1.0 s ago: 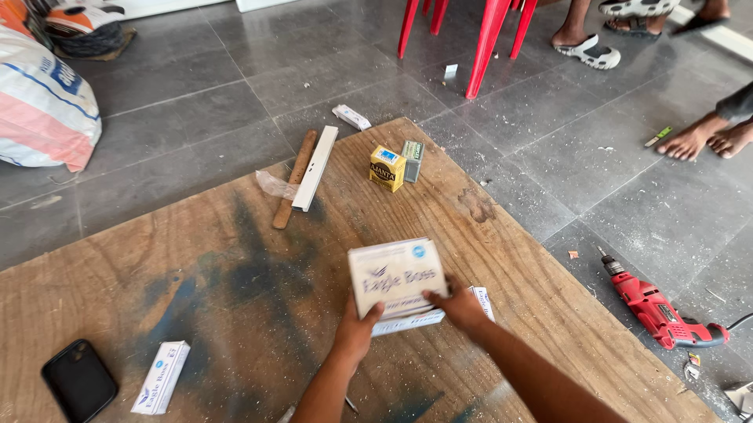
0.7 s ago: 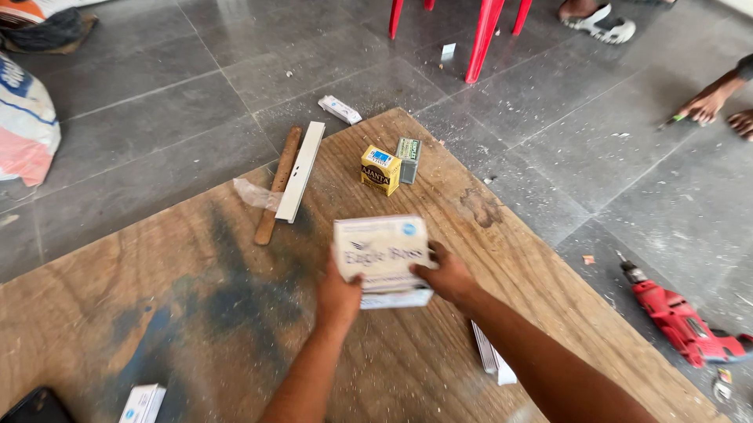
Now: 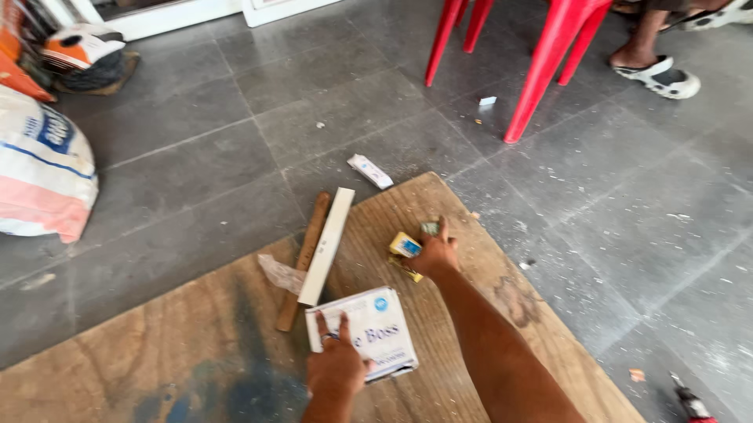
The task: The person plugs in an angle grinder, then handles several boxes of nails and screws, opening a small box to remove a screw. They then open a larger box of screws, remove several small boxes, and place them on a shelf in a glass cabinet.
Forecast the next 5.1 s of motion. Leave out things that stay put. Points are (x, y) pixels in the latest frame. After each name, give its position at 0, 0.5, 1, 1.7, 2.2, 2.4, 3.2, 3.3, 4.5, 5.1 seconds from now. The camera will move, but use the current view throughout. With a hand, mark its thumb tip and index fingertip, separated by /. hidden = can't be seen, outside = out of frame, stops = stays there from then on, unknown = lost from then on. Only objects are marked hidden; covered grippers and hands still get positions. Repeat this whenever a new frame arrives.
white Eagle Boss carton: (362, 336) (361, 330) (367, 328) (270, 116) outside outside outside outside outside outside
yellow Ajanta screw box: (407, 254) (410, 262) (424, 297) (514, 222) outside outside outside outside outside outside
grey-green Simplex screw box: (431, 230) (432, 238) (445, 274) outside outside outside outside outside hidden hidden
left hand: (371, 362)/(337, 309) (365, 349)/(307, 308) (328, 337)/(340, 330) outside/(282, 52) outside outside outside outside outside outside
right hand: (401, 268)/(415, 239) (408, 272)/(417, 233) (412, 309)/(430, 273) (514, 223)/(548, 178) outside outside outside outside outside outside

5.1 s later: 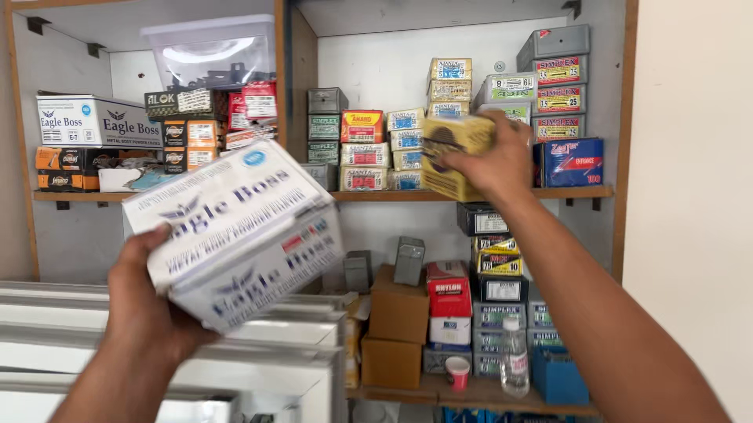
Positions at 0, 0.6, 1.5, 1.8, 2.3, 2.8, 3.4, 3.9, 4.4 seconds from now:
white Eagle Boss carton: (235, 235) (251, 232) (252, 221) (258, 221) (262, 227) (273, 223) (242, 229) (246, 230) (229, 236)
yellow Ajanta screw box: (455, 157) (450, 152) (429, 153) (429, 153) (429, 153) (429, 153) (416, 152) (417, 82) (399, 98)
grey-green Simplex screw box: hidden hidden (431, 165) (443, 158) (377, 103) (334, 138) (323, 143) stops
left hand: (162, 231)/(204, 227) (219, 228)/(229, 233) (223, 220)/(227, 230) (227, 217)/(231, 226) (232, 217)/(228, 236) (238, 221)/(229, 261) (216, 227)/(216, 243) (215, 228)/(219, 243) (191, 236)/(207, 243)
right hand: (447, 164)/(486, 115) (394, 152)/(425, 137) (387, 144)/(403, 123) (421, 157)/(434, 134) (358, 104)/(364, 76) (327, 159)/(317, 133) (383, 168)/(396, 130) (396, 101)/(398, 68) (391, 118)/(387, 104)

